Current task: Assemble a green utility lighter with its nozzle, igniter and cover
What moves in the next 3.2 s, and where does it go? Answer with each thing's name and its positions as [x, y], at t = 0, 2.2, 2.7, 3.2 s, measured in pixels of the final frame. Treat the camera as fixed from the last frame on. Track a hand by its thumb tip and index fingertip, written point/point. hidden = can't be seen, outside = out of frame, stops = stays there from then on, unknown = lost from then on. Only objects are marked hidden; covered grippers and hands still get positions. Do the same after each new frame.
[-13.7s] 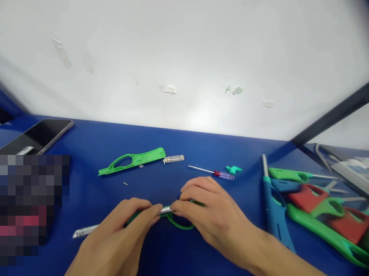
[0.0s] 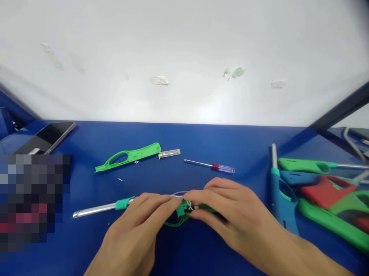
green lighter body shell: [199, 209] [195, 216] stops
metal nozzle tube with teal collar and wires: [122, 204] [117, 209] stops
teal plastic trigger: [183, 208] hidden hidden [177, 218]
right hand: [191, 210]/[183, 205] [197, 210]/[193, 223] [194, 207]/[191, 221] [194, 209]/[190, 220]

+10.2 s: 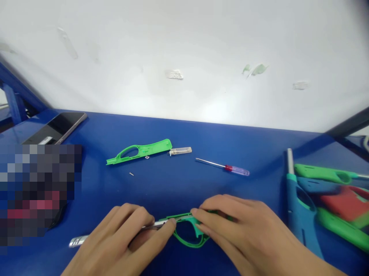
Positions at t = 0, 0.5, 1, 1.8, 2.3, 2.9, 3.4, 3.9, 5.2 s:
clear fuel tank: [181, 151] [181, 151] [181, 151] [175, 161] [178, 180] [191, 181] [203, 177] [218, 176] [217, 185]
small metal ring clip: [147, 157] [147, 157] [147, 157] hidden hidden hidden hidden hidden [211, 174]
right hand: [215, 225]/[193, 225] [210, 222]/[191, 223] [219, 194]/[203, 196] [182, 170]/[179, 160] [205, 181]/[182, 176] [228, 179]/[192, 174] [221, 170]/[201, 174] [222, 174]/[211, 173] [218, 192]/[211, 189]

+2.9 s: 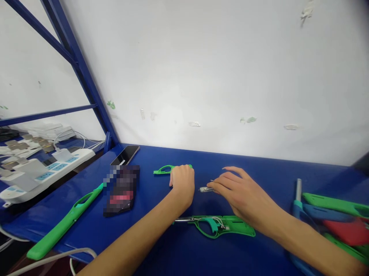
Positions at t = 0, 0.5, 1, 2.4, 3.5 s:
clear fuel tank: [207, 189] [214, 186] [222, 185] [221, 190] [220, 193]
left hand: [196, 183]/[189, 175] [200, 164]/[193, 156] [213, 150]/[205, 146] [209, 184]/[213, 189] [205, 185]/[212, 188]
right hand: [233, 193]/[208, 186] [227, 185]/[213, 186] [227, 188]/[219, 185] [224, 198]/[219, 194] [221, 199]/[217, 200]

